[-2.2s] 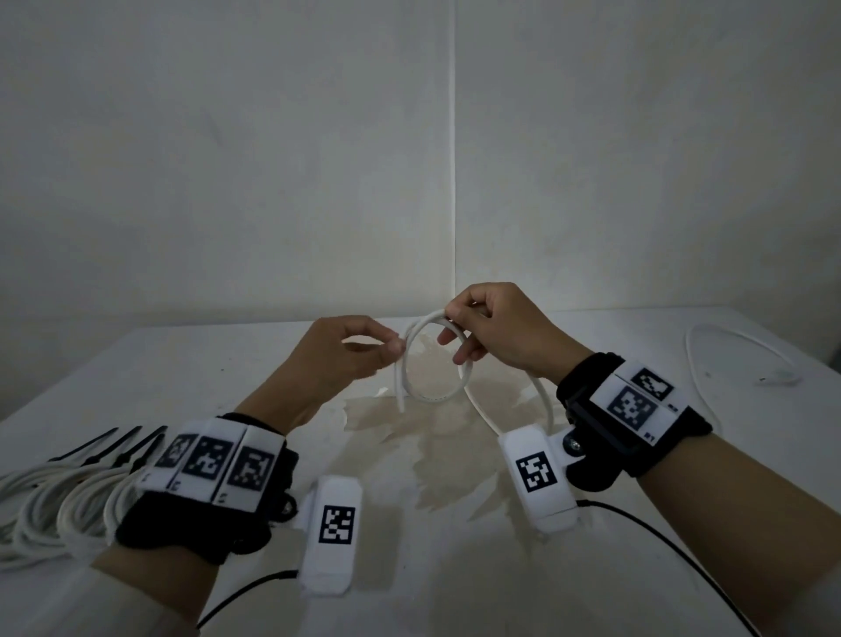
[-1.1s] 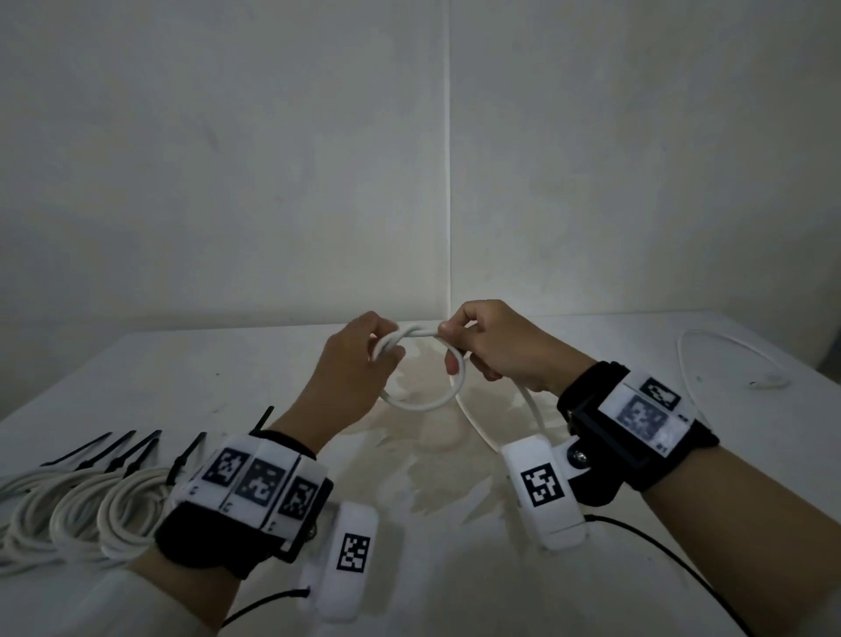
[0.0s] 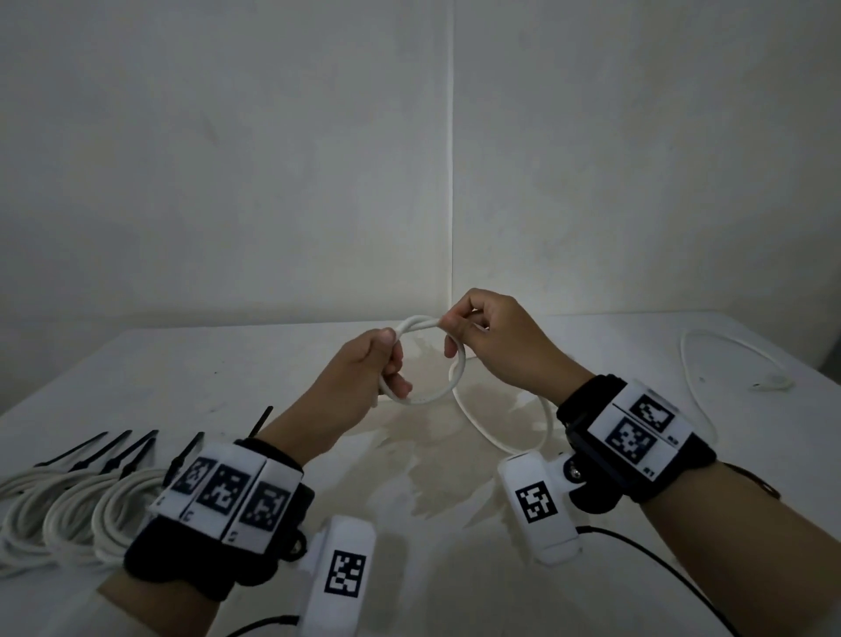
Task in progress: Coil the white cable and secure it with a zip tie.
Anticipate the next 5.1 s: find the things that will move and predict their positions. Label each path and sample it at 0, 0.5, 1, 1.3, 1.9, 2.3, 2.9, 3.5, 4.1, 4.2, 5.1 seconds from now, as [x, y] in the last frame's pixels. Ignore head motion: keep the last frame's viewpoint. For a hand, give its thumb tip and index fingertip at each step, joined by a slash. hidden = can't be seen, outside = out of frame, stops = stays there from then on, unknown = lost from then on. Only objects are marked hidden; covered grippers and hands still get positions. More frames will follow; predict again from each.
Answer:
white cable: [423, 361] [348, 326] [304, 332] [316, 318] [344, 396] [356, 376] [360, 333] [375, 327] [387, 333] [390, 343] [394, 337]
left hand: [386, 324]/[399, 362] [304, 288]/[303, 318] [273, 290]/[272, 328] [285, 276]/[291, 319] [349, 334]/[352, 372] [343, 326]/[352, 378] [324, 282]/[317, 320] [329, 294]/[363, 324] [346, 288]/[365, 326] [352, 301]/[381, 335] [345, 297]/[378, 333]
right hand: [438, 314]/[446, 328] [469, 315]/[467, 316] [431, 332]/[435, 334] [381, 362]/[394, 368] [336, 376]/[360, 360] [368, 322]/[372, 319] [391, 303]/[370, 288] [410, 286]/[388, 288] [413, 277]/[399, 310] [409, 285]/[403, 318] [422, 272]/[413, 306]

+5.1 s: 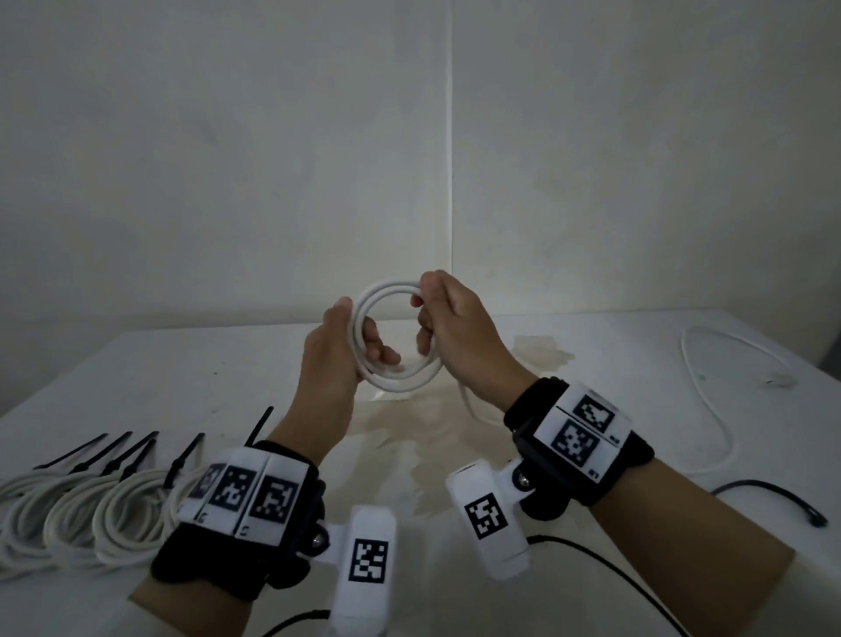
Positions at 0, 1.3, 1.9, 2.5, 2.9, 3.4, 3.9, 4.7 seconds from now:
white cable: [396, 336] [401, 354] [400, 342] [403, 338] [406, 333] [418, 357] [424, 361] [435, 361]
left hand: [346, 297]/[379, 332] [357, 294]/[365, 339] [346, 298]/[369, 334] [356, 280]/[387, 324] [362, 283]/[380, 317] [389, 284]/[393, 338] [368, 299]/[413, 351] [407, 287]/[417, 344]
right hand: [423, 271]/[415, 305] [408, 322]/[409, 323] [418, 311]/[411, 328] [437, 297]/[410, 320] [438, 284]/[416, 309] [423, 292]/[407, 312] [426, 301]/[424, 325] [422, 296]/[420, 315]

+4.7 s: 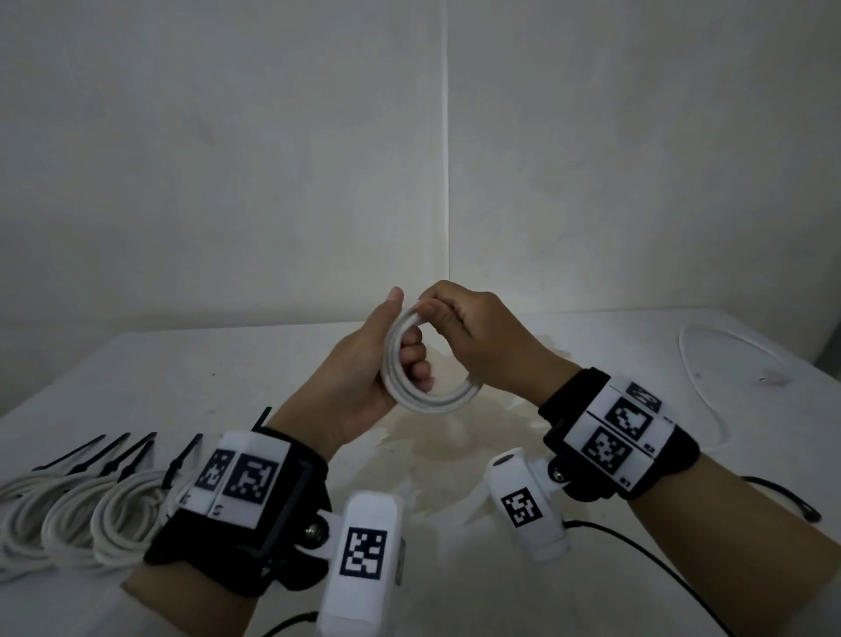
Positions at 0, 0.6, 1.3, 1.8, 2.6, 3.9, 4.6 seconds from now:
white cable: [431, 360] [433, 358] [253, 298] [339, 346] [387, 365] [369, 352] [330, 345]
left hand: [403, 287]/[413, 343] [404, 292]/[396, 338] [190, 261]/[213, 297] [321, 305]/[334, 354] [347, 310]/[348, 359] [323, 299]/[313, 345] [269, 302]/[277, 355]
right hand: [418, 295]/[417, 314] [440, 291]/[430, 323] [453, 364]/[431, 356] [368, 368]/[376, 374] [391, 367]/[392, 345] [389, 303]/[386, 316] [344, 326]/[349, 328]

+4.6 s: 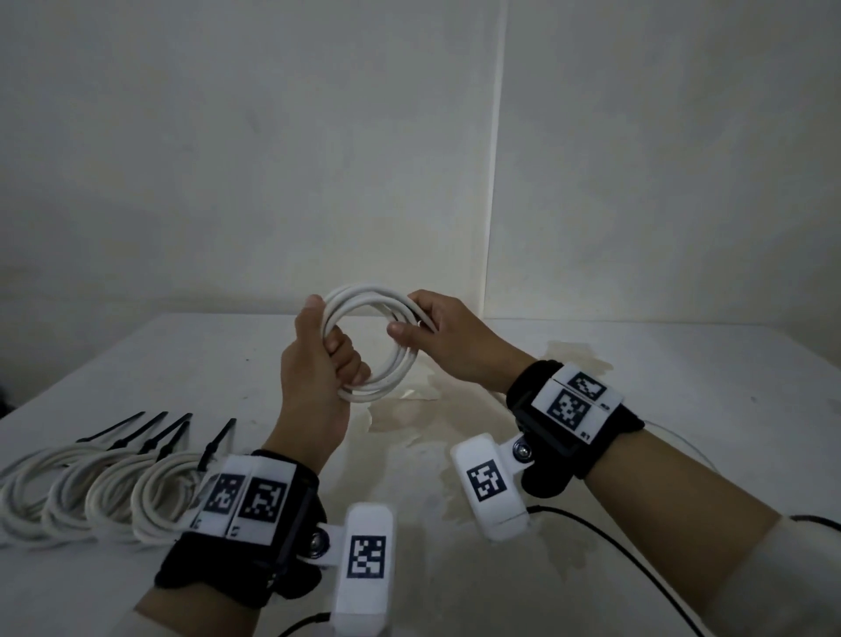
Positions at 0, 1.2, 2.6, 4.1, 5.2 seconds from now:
white cable: [373, 341] [422, 381] [390, 329] [442, 404] [447, 351]
left hand: [316, 294]/[323, 348] [385, 323]/[378, 374] [325, 280]/[332, 334] [429, 328]/[407, 376] [400, 296]/[401, 356]
right hand: [387, 323]/[392, 325] [461, 265]/[458, 282] [447, 315]/[433, 296] [410, 355]/[416, 351] [463, 298]/[451, 321]

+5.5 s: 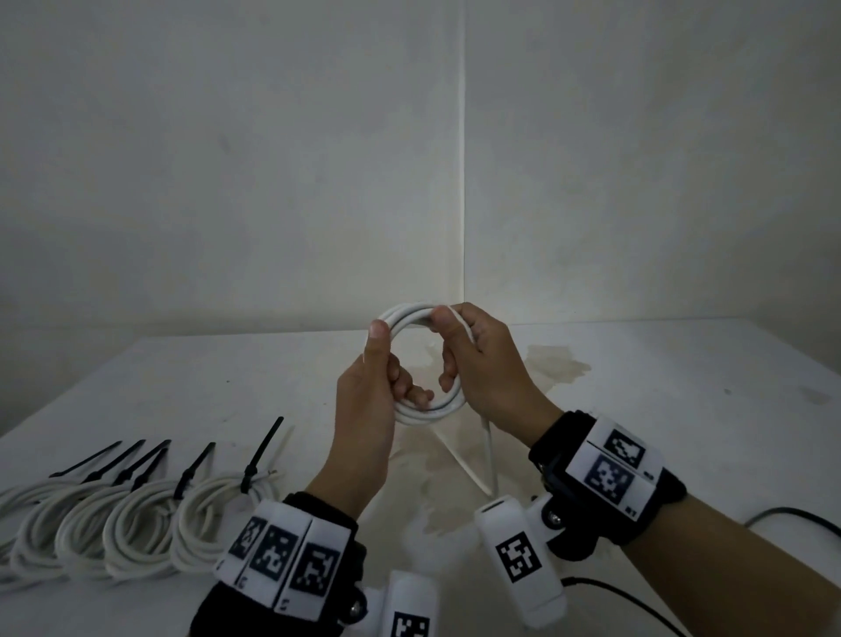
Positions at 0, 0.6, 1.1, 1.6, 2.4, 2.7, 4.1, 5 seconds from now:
white cable: [418, 364] [440, 389] [440, 380] [437, 372] [300, 315] [342, 322] [368, 419] [413, 392]
left hand: [378, 318]/[398, 376] [406, 314]/[408, 372] [392, 327]/[424, 375] [397, 316]/[401, 365] [240, 276]/[260, 324] [343, 299]/[347, 338] [381, 379]/[351, 409] [396, 347]/[373, 384]
right hand: [434, 304]/[425, 329] [424, 332]/[422, 349] [450, 307]/[446, 345] [452, 303]/[440, 345] [440, 375]/[437, 376] [411, 436]/[397, 422] [499, 408]/[480, 390] [433, 341]/[409, 344]

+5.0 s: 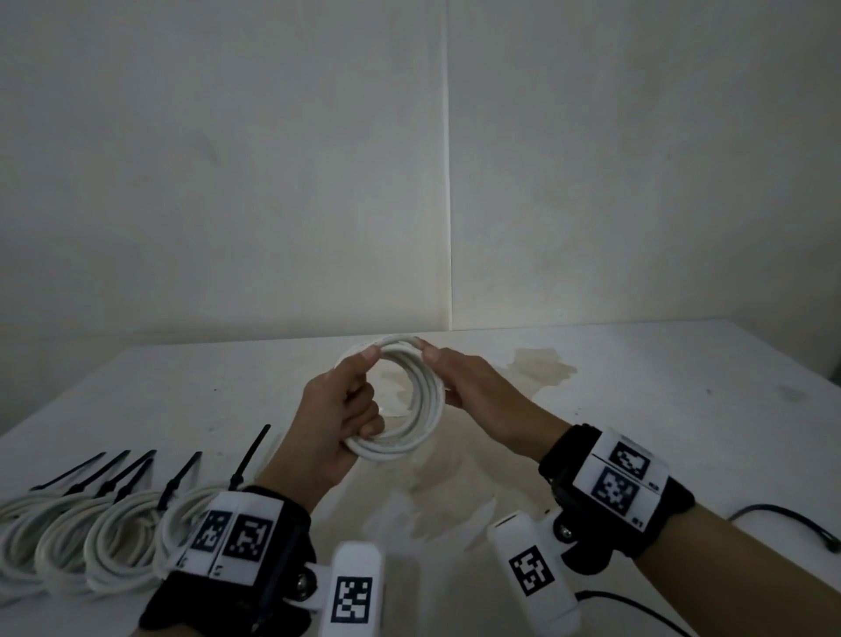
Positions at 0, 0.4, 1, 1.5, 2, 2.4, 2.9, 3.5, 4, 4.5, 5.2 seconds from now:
white cable: [396, 398] [399, 392] [413, 393] [432, 395] [429, 392] [445, 407] [437, 400] [460, 412] [451, 399] [485, 425] [548, 432]
left hand: [377, 353]/[355, 390] [388, 346]/[365, 386] [394, 343]/[397, 393] [399, 333]/[397, 381] [399, 328]/[397, 376] [406, 351]/[441, 396] [383, 338]/[412, 395] [415, 334]/[433, 402] [407, 357]/[447, 377] [463, 348]/[483, 403] [530, 363]/[533, 415]
right hand: [415, 347]/[392, 350] [420, 364]/[402, 358] [420, 370]/[413, 382] [423, 362]/[414, 349] [462, 324]/[423, 366] [447, 324]/[452, 362] [457, 318]/[437, 377] [451, 319]/[462, 379] [467, 325]/[472, 372] [477, 346]/[489, 388] [630, 391]/[625, 394]

